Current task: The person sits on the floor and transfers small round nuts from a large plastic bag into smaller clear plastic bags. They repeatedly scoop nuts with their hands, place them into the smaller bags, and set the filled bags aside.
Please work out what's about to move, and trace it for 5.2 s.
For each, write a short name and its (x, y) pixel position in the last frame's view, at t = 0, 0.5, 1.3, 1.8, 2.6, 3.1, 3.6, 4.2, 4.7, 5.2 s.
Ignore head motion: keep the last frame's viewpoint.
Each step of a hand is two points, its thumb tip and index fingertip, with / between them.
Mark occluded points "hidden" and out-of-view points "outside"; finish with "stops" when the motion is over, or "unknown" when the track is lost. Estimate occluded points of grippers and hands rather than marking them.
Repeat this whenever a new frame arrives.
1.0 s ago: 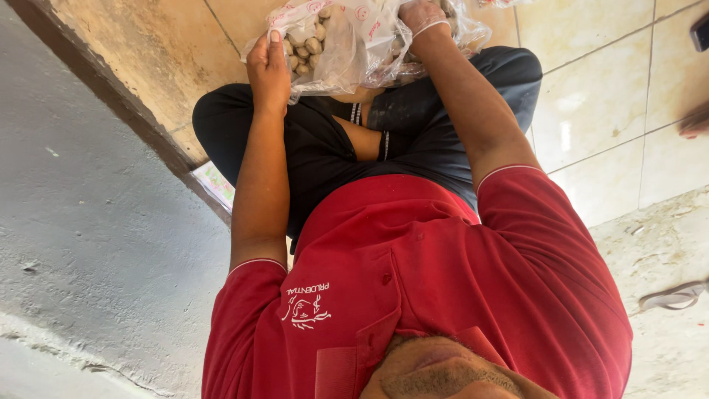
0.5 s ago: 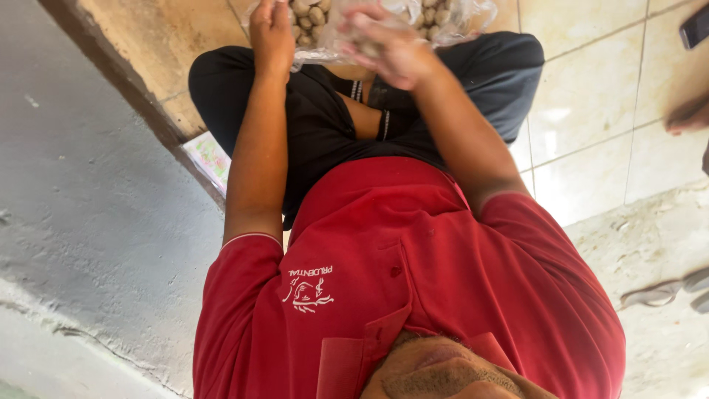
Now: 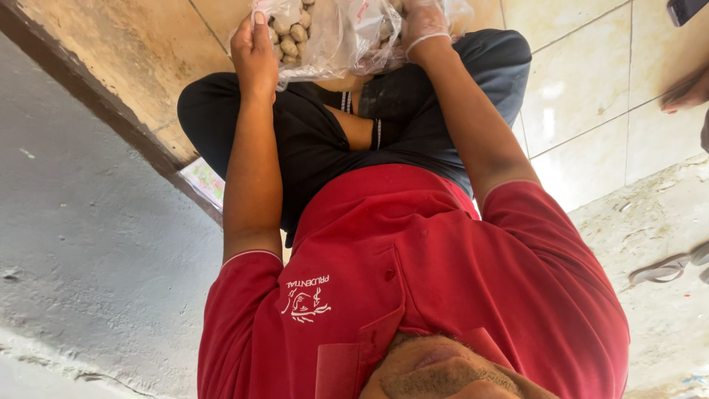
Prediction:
right hand: (401, 13)/(406, 1) outside (400, 15)/(400, 19) unknown

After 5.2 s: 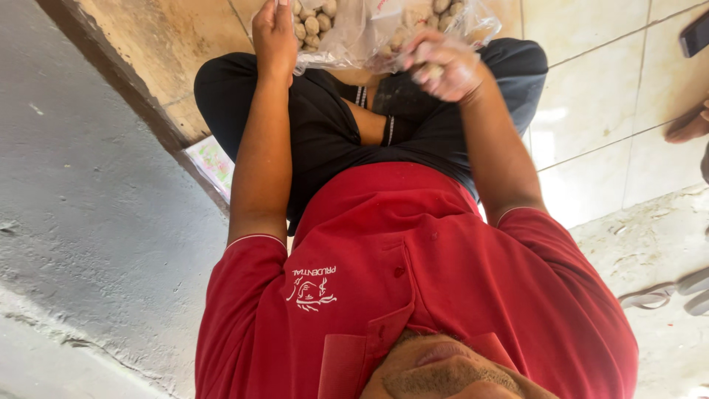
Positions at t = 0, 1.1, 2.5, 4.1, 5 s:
left hand: outside outside/(291, 1) outside outside/(287, 2) outside/(288, 2)
right hand: (414, 41)/(408, 43) outside outside (401, 1)/(411, 0) (400, 32)/(397, 37)

